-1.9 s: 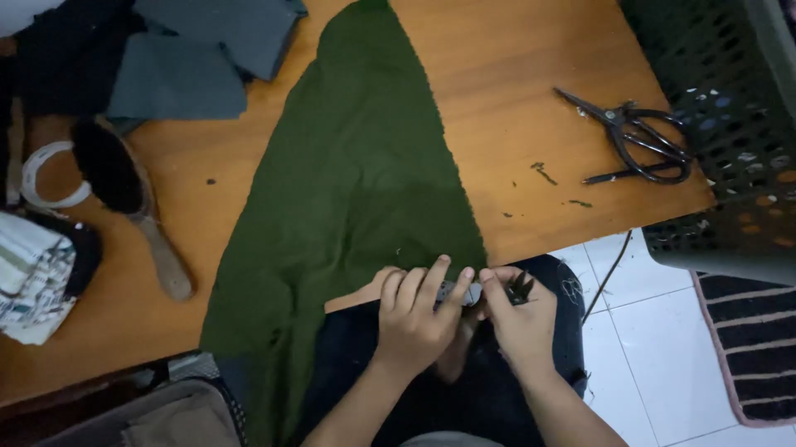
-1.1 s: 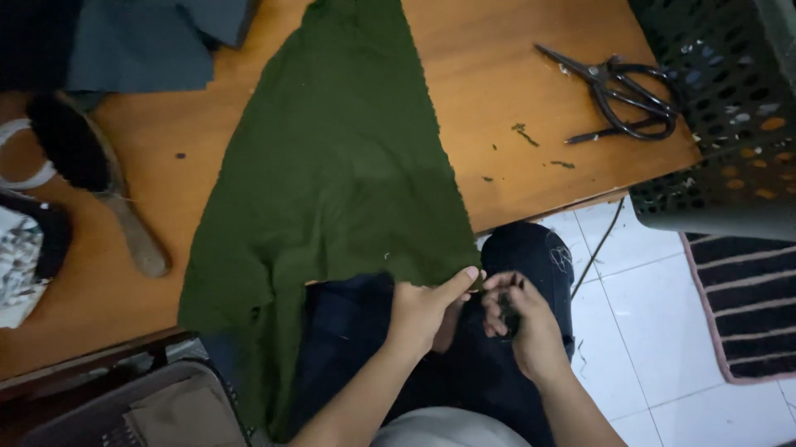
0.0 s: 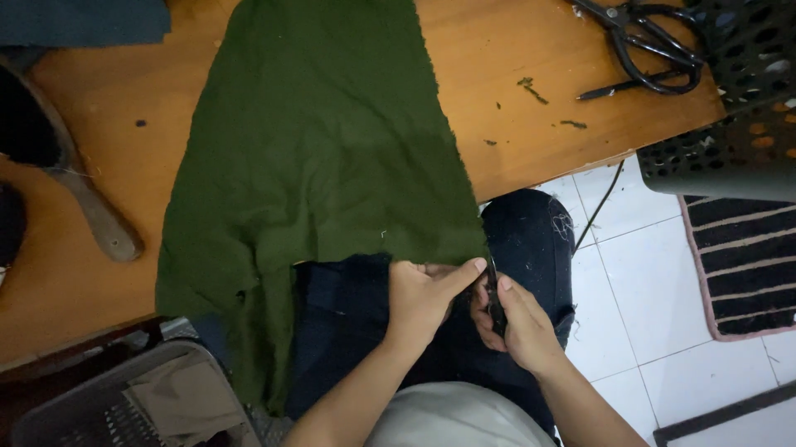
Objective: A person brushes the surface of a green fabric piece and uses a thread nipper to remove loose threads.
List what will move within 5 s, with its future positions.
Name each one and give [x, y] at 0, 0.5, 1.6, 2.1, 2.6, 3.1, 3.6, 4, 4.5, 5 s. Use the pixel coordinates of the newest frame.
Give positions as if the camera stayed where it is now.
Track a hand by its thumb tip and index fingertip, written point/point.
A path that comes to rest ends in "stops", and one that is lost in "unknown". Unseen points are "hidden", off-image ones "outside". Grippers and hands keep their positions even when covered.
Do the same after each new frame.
left hand: [482, 262]/[469, 282] [499, 257]/[484, 282] [503, 265]/[485, 290] [494, 266]/[481, 285] [499, 265]/[485, 285] [500, 267]/[481, 295] [503, 265]/[481, 299] [498, 256]/[480, 299] [493, 266]/[488, 291] [497, 270]/[491, 297]

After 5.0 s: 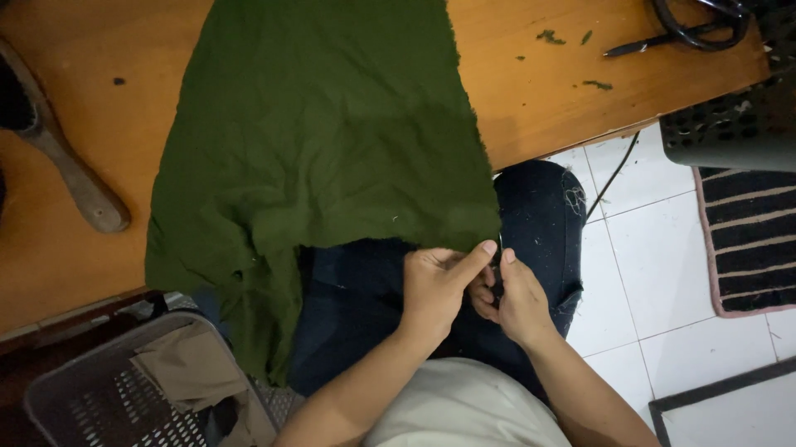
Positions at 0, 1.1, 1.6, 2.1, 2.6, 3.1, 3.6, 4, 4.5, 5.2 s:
small black thread nipper: [499, 271] [502, 273] [498, 269] [497, 269] [499, 269] [496, 264] [501, 261] [519, 243] [516, 232] [496, 270]
left hand: [508, 246]/[500, 275] [498, 250]/[494, 270] [499, 251]/[489, 282] [498, 254]/[495, 271] [495, 259]/[495, 267] [496, 260]/[492, 263] [500, 259]/[495, 257] [487, 263]/[454, 291] [463, 238]/[451, 258] [494, 246]/[472, 210]
right hand: [508, 248]/[483, 285] [510, 247]/[488, 285] [509, 244]/[485, 283] [507, 243]/[485, 286] [509, 242]/[486, 283] [507, 242]/[487, 282] [518, 241]/[489, 278] [498, 246]/[490, 244] [486, 233]/[489, 231] [509, 241]/[473, 255]

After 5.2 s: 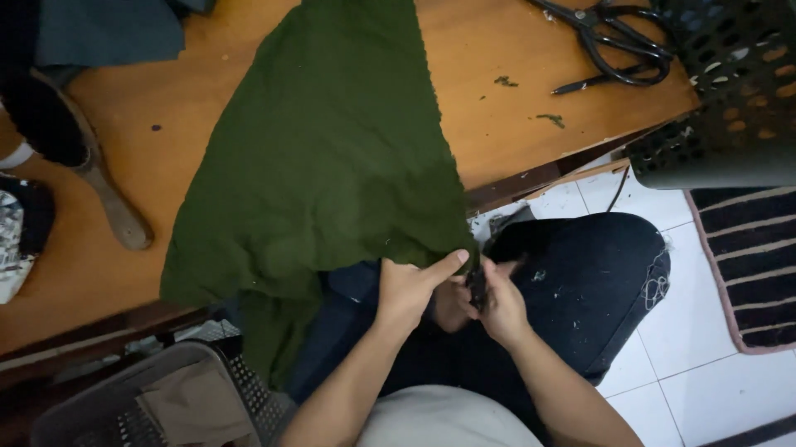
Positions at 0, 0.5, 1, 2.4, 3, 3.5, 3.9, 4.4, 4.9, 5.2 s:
green fabric piece: [323, 161] [320, 161] [322, 167] [320, 190] stops
left hand: [468, 253]/[449, 223] [463, 253]/[441, 226] [465, 254]/[442, 237] [458, 261]/[443, 247] [458, 263]/[441, 241] [460, 269]/[440, 241] [454, 266]/[440, 242] [455, 261]/[453, 255] [450, 250]/[440, 238] [453, 253]/[440, 237]
right hand: [489, 254]/[457, 269] [480, 267]/[461, 291] [479, 269]/[465, 295] [482, 263]/[466, 293] [481, 268]/[466, 291] [477, 260]/[442, 262] [481, 265]/[454, 274] [483, 263]/[462, 295] [485, 261]/[469, 294] [485, 258]/[469, 294]

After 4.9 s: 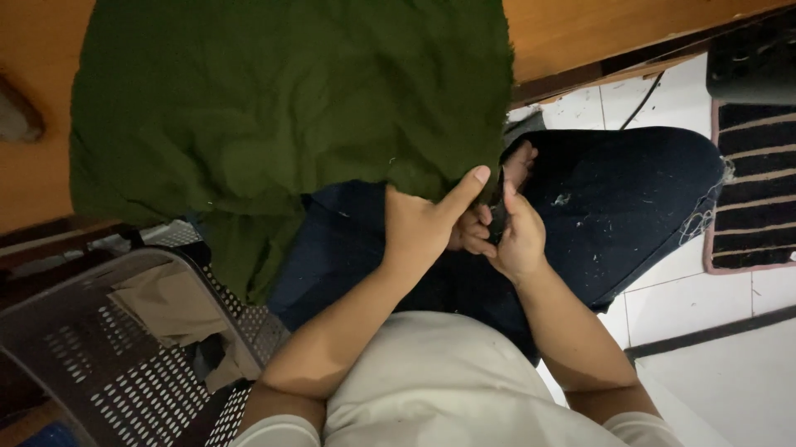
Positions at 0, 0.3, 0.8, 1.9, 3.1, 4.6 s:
small black thread nipper: [499, 206] [500, 206] [504, 203] [502, 197] [503, 197] [499, 179]
left hand: [483, 170]/[470, 152] [488, 175]/[470, 151] [489, 181]/[471, 152] [485, 179]/[477, 174] [475, 188]/[470, 168] [487, 191]/[479, 193]
right hand: [514, 184]/[486, 222] [516, 180]/[487, 222] [515, 182]/[479, 210] [513, 180]/[462, 192] [513, 177]/[488, 176] [516, 163]/[469, 153]

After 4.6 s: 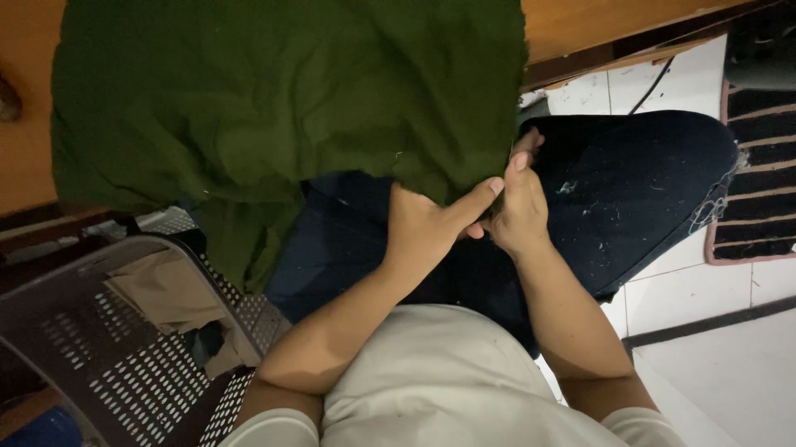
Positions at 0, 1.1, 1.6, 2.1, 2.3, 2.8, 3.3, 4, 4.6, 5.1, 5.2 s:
small black thread nipper: [507, 168] [513, 151] stops
right hand: [526, 151]/[477, 140] [525, 157]/[493, 154] [524, 144]/[483, 153] [526, 141]/[481, 168] [526, 141]/[480, 168] [527, 141]/[480, 168] [524, 141]/[477, 169] [525, 143]/[475, 172] [521, 143]/[472, 171] [521, 140]/[471, 177] [523, 141]/[473, 184]

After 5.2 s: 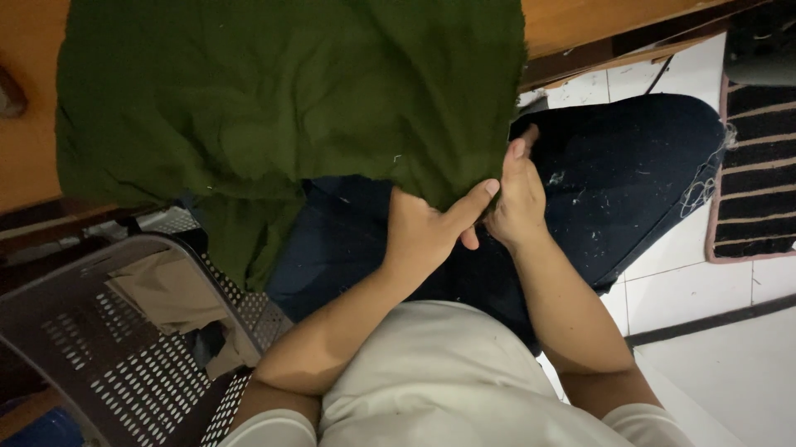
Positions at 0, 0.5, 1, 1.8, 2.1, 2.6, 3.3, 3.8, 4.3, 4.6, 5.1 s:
green fabric piece: [300, 58] [300, 52] [304, 21] [321, 5] [315, 2] [326, 1] outside outside [341, 8] [344, 16] [341, 18]
small black thread nipper: [509, 145] [504, 168] [538, 127] [571, 124] [529, 146] [542, 148] [546, 148] [490, 206] [495, 206] [499, 202] [495, 198]
left hand: [486, 187]/[480, 186] [483, 183]/[479, 190] [490, 186]/[485, 176] [483, 191]/[472, 186] [487, 188]/[472, 174] [495, 189]/[479, 167] [507, 159]/[475, 115] [509, 161]/[473, 116] [511, 167]/[482, 132] [514, 174]/[487, 148] [508, 159]/[489, 168]
right hand: [521, 138]/[472, 181] [526, 144]/[481, 130] [502, 134]/[504, 129] [546, 115]/[526, 130] [499, 151]/[494, 156] [516, 146]/[505, 149] [519, 148]/[508, 153] [506, 183]/[468, 208] [514, 185]/[477, 214] [521, 181]/[479, 212] [523, 182]/[482, 210]

